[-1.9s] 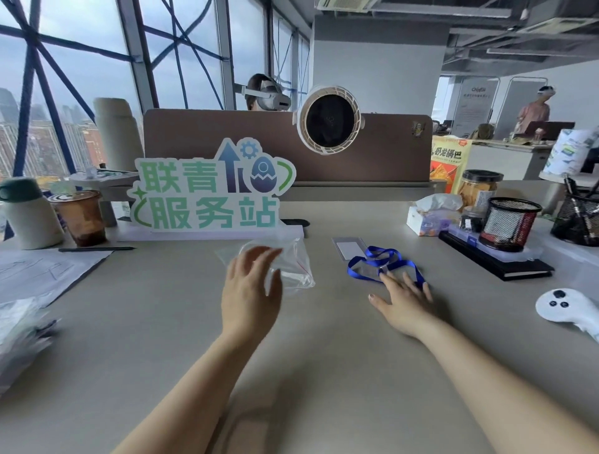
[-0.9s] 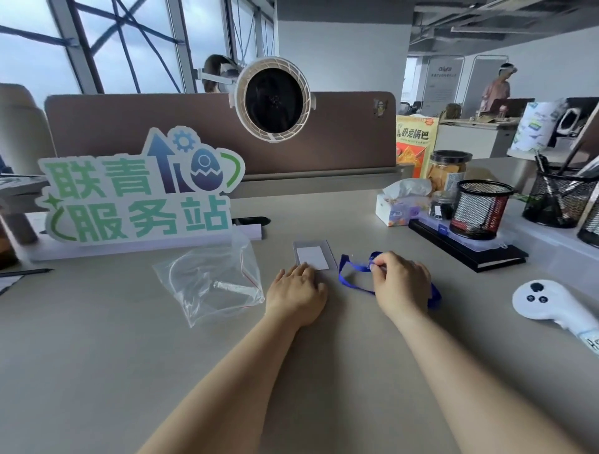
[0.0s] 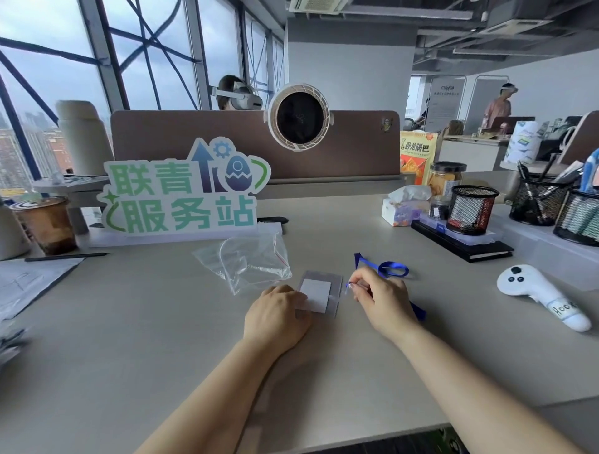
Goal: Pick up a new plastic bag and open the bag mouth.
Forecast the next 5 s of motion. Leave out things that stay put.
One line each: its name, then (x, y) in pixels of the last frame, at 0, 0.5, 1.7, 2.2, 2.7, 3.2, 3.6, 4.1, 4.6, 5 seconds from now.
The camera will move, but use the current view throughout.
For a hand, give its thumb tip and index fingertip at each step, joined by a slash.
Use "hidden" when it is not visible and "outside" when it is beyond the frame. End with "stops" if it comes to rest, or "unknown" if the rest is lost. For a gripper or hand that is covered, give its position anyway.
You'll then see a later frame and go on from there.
blue lanyard: (384, 272) (382, 274) (369, 274) (359, 292) (362, 291) (363, 289) (358, 274) (306, 284) (339, 283) (336, 277)
white card in clear holder: (316, 294) (319, 297) (320, 301) (320, 298) (324, 301) (327, 306) (317, 305) (292, 272) (324, 296) (315, 306)
left hand: (309, 307)/(311, 293) (348, 315)/(308, 293) (324, 291)/(313, 280) (306, 277)/(307, 286) (313, 277)/(316, 283) (318, 289)/(314, 289) (305, 285)/(301, 289) (279, 265)/(276, 269) (311, 291)/(307, 288) (306, 292)/(309, 279)
right hand: (353, 285)/(353, 285) (356, 283)/(358, 283) (334, 279)/(341, 283) (351, 266)/(350, 266) (351, 265)/(353, 268) (348, 266)/(350, 268) (360, 263)/(356, 263) (323, 297)/(322, 300) (336, 269)/(337, 269) (319, 256)/(322, 250)

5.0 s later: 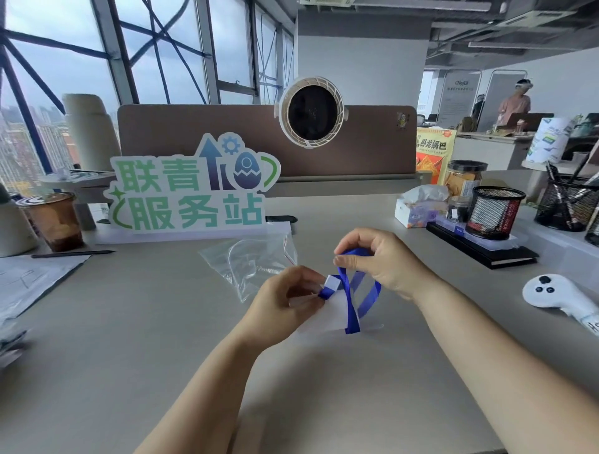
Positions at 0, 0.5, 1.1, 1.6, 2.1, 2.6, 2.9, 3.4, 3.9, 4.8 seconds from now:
clear zip plastic bag: (251, 263) (251, 263) (251, 263) (251, 263) (246, 263) (240, 266) (245, 269) (253, 281) (246, 273) (264, 276)
blue lanyard: (352, 286) (316, 263) (333, 298) (334, 293) (305, 273) (289, 286) (286, 290) (290, 282) (287, 289) (287, 291)
white card in clear holder: (328, 315) (291, 281) (315, 303) (311, 291) (275, 273) (258, 284) (258, 291) (265, 289) (271, 285) (266, 290)
left hand: (318, 300)/(322, 286) (278, 269)/(276, 257) (303, 297)/(318, 283) (305, 291)/(304, 260) (232, 276)/(219, 254) (231, 270)/(241, 259) (238, 273)/(245, 262) (235, 271)/(244, 262) (250, 275)/(258, 270) (227, 294)/(228, 294)
right hand: (333, 262)/(336, 256) (346, 280)/(340, 285) (336, 282)/(340, 281) (332, 282)/(334, 281) (310, 264)/(304, 265) (297, 276)/(282, 276) (293, 279)/(282, 276) (300, 275)/(294, 269) (301, 278)/(299, 285) (336, 303)/(330, 298)

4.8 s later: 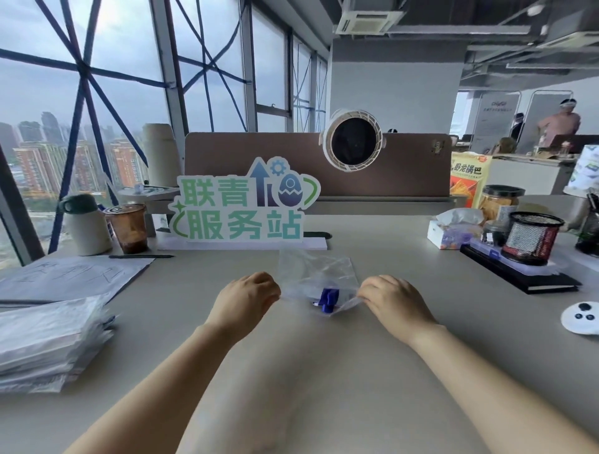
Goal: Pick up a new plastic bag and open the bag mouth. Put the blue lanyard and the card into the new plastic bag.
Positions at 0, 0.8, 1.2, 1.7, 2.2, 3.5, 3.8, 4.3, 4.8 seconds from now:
clear zip plastic bag: (318, 281) (333, 231) (316, 248) (327, 243) (326, 307) (328, 311) (331, 313) (326, 309) (326, 302)
blue lanyard: (328, 300) (351, 289) (329, 305) (333, 248) (332, 274) stops
white card in clear holder: (309, 298) (326, 292) (304, 306) (314, 245) (312, 274) stops
left hand: (276, 298)/(277, 298) (272, 153)/(271, 154) (269, 165)/(274, 167) (271, 233)/(278, 234) (285, 317)/(286, 317) (314, 279)/(310, 262) (316, 269)/(313, 255) (315, 270)/(314, 256) (316, 303)/(315, 288)
right hand: (372, 314)/(367, 308) (388, 149)/(387, 151) (379, 164)/(378, 167) (385, 240)/(385, 241) (374, 315)/(386, 324) (331, 277)/(339, 259) (331, 267)/(332, 252) (336, 274)/(332, 260) (346, 305)/(334, 293)

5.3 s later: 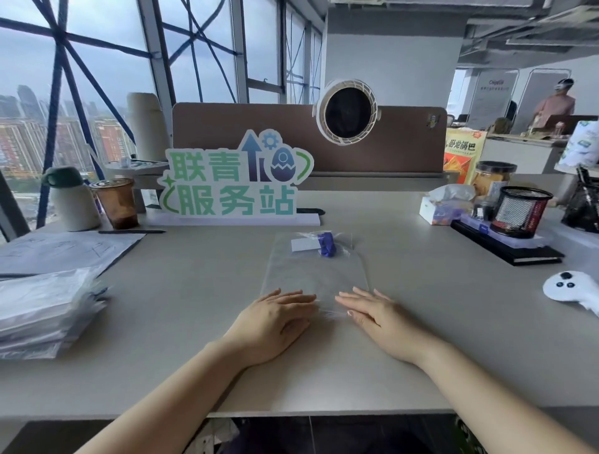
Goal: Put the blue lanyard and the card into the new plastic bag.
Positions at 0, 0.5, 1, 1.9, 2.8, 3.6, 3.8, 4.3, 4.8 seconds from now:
blue lanyard: (327, 244) (327, 244) (327, 244) (327, 244) (327, 244) (327, 244) (331, 256) (337, 265) (336, 262)
white card in clear holder: (305, 244) (305, 244) (305, 244) (305, 244) (305, 244) (305, 244) (310, 257) (312, 266) (312, 263)
left hand: (310, 318)/(321, 303) (317, 326)/(326, 306) (314, 324)/(321, 300) (316, 327)/(320, 305) (271, 323)/(278, 311) (282, 329)/(279, 310) (274, 293)/(272, 295) (285, 278)/(281, 262) (310, 315)/(297, 279)
right hand: (348, 309)/(332, 293) (342, 324)/(329, 309) (344, 325)/(333, 309) (346, 322)/(331, 312) (376, 325)/(359, 309) (371, 301)/(370, 307) (382, 274)/(380, 279) (365, 270)/(378, 268) (365, 300)/(356, 292)

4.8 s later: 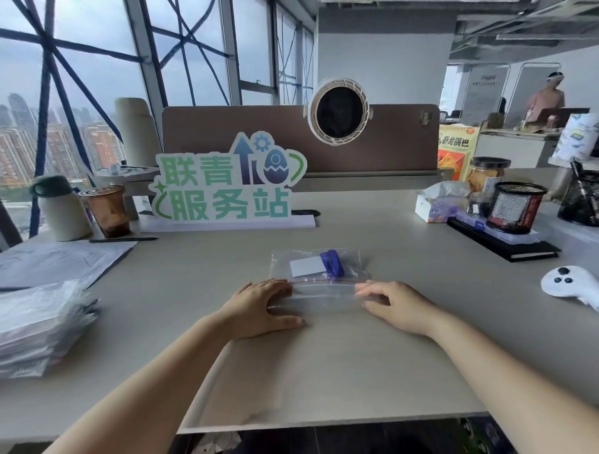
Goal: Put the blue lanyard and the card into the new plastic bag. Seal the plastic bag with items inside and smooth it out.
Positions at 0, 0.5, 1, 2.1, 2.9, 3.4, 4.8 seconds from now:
clear zip plastic bag: (319, 281) (324, 289) (324, 297) outside (4, 313) outside (38, 228)
blue lanyard: (332, 264) (336, 297) (333, 295) (8, 313) (17, 309) (16, 307) (52, 221)
white card in clear holder: (308, 266) (309, 297) (307, 296) outside outside outside (27, 229)
stack of clear plastic bags: (39, 325) (39, 325) (39, 325) (39, 325) (39, 325) (39, 325) (36, 248)
left hand: (306, 321)/(292, 284) (277, 274)/(271, 287) (278, 291)/(272, 281) outside outside outside (2, 216)/outside
right hand: (361, 303)/(352, 295) (361, 264)/(371, 271) (349, 286)/(357, 285) (39, 271)/(55, 277) (57, 283)/(82, 270) (43, 283)/(96, 276) (75, 227)/(105, 230)

